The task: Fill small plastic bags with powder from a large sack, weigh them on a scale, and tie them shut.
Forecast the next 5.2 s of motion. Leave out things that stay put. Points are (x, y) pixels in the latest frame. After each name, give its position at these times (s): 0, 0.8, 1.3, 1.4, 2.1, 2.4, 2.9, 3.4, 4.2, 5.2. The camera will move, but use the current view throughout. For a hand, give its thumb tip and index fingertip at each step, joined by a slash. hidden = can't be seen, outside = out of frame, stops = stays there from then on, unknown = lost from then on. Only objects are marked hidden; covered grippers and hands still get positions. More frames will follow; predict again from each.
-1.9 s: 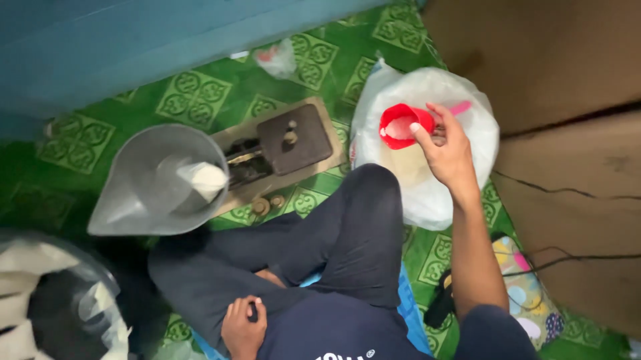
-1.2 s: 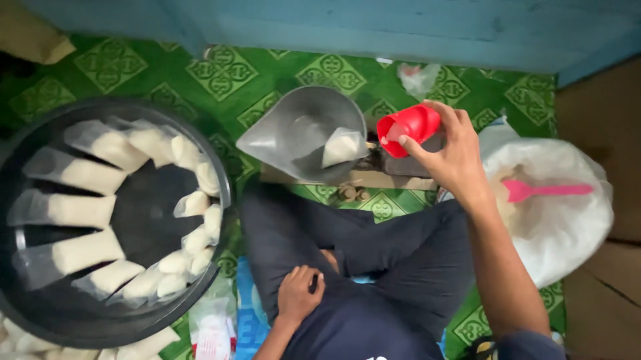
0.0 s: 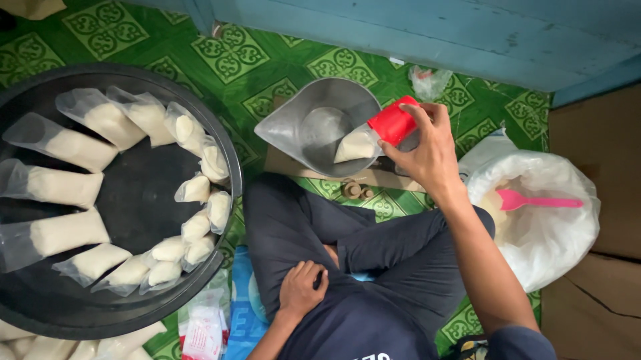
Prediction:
red plastic cup: (395, 121) (394, 122) (395, 122) (399, 122) (485, 156) (537, 192) (496, 211) stops
right hand: (383, 144)/(405, 105) (383, 147)/(403, 105) (384, 145)/(407, 105) (389, 143)/(413, 104) (498, 163)/(509, 148) (545, 197)/(560, 193) (485, 211)/(506, 206) (508, 217)/(530, 213) (407, 145)/(412, 133) (384, 129)/(384, 127)

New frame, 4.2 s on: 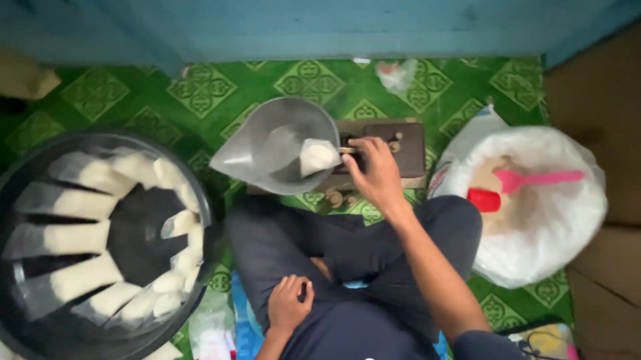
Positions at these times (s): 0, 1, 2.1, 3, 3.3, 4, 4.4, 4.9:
small clear bag of powder: (319, 156) (316, 158) (314, 156) (309, 206) (306, 206) (305, 157) (318, 155) (322, 153)
left hand: (309, 282)/(307, 288) (306, 286)/(304, 289) (305, 287)/(304, 290) (328, 220)/(288, 194) (329, 222)/(287, 192) (287, 158)/(286, 157) (303, 152)/(303, 153) (309, 150)/(310, 151)
right hand: (346, 156)/(351, 143) (322, 145)/(323, 142) (324, 146)/(326, 149) (313, 193)/(312, 186) (310, 193)/(309, 188) (310, 145)/(309, 142) (332, 143)/(332, 139) (335, 147)/(334, 140)

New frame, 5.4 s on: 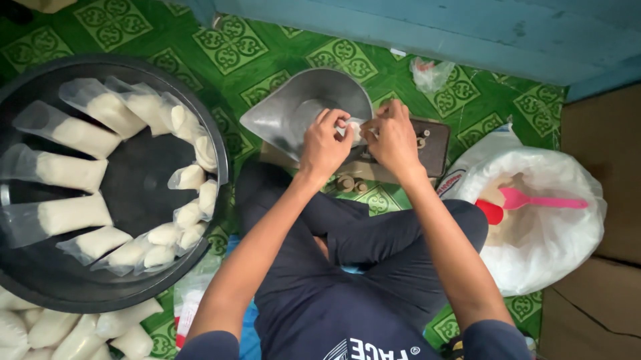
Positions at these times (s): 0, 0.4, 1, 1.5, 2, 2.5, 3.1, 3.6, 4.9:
red plastic cup: (490, 211) (490, 211) (490, 211) (484, 210) (508, 213) (513, 214) (541, 199) (457, 138) (378, 113)
left hand: (348, 128)/(347, 119) (342, 173)/(344, 167) (367, 274)/(361, 240) (382, 277)/(359, 240) (372, 275)/(352, 239) (368, 264)/(359, 233) (358, 267)/(361, 229) stops
right hand: (363, 133)/(363, 127) (366, 135)/(368, 128) (488, 182)/(491, 173) (476, 208)/(500, 210) (511, 217)/(520, 210) (526, 221)/(534, 218) (555, 209)/(580, 198) (454, 150)/(490, 121) (358, 137)/(384, 101)

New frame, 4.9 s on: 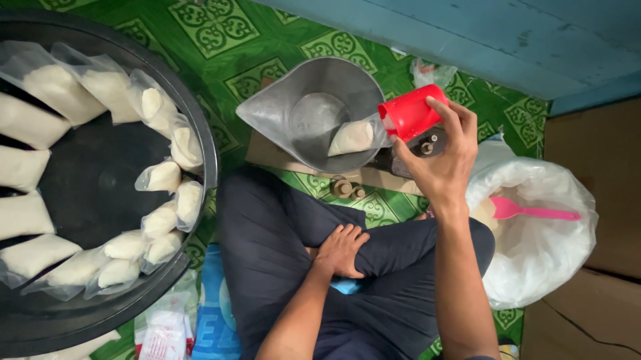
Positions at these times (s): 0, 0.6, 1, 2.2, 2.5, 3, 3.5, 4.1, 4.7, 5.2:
red plastic cup: (413, 113) (410, 113) (406, 113) (412, 113) (424, 120) (523, 172) (525, 225) (511, 207) (523, 227) (544, 217)
left hand: (361, 276)/(367, 239) (361, 277)/(366, 239) (362, 276)/(366, 238) (361, 276)/(366, 238) (361, 277)/(366, 239) (359, 277)/(365, 239) (354, 278)/(353, 240) (347, 279)/(343, 243) (347, 279)/(343, 241) (352, 278)/(350, 241)
right hand: (391, 140)/(431, 99) (391, 140)/(428, 99) (387, 140)/(421, 100) (394, 134)/(434, 97) (420, 129)/(447, 103) (527, 180)/(549, 167) (511, 231)/(540, 220) (492, 210)/(520, 208) (523, 234)/(532, 228) (549, 226)/(562, 215)

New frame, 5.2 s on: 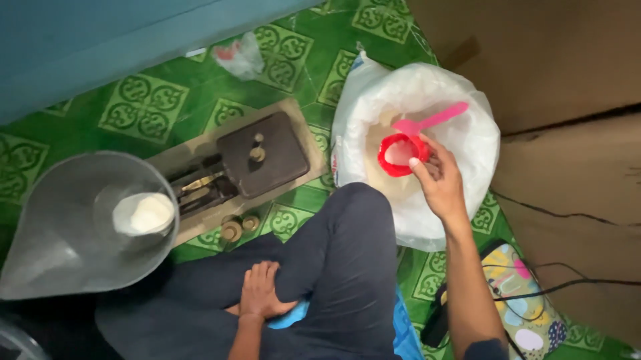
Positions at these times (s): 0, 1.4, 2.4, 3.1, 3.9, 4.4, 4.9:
red plastic cup: (403, 154) (102, 212) (90, 218) (92, 218) (132, 198) (140, 197) (145, 202)
right hand: (412, 161)/(423, 137) (124, 242)/(86, 192) (116, 247)/(72, 201) (112, 249)/(82, 198) (137, 215)/(134, 163) (142, 211)/(142, 159) (144, 213)/(149, 165)

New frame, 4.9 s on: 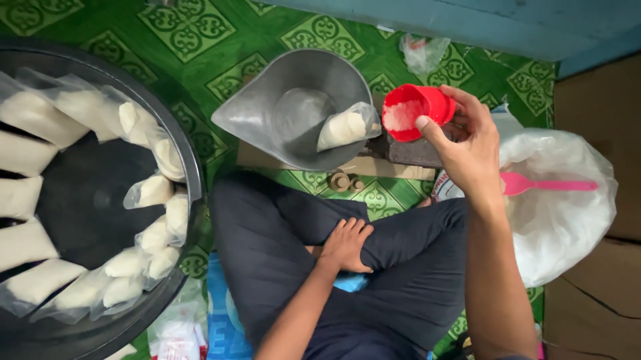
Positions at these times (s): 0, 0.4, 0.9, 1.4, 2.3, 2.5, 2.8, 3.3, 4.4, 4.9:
left hand: (369, 272)/(371, 230) (357, 224)/(353, 214) (261, 163)/(274, 156) stops

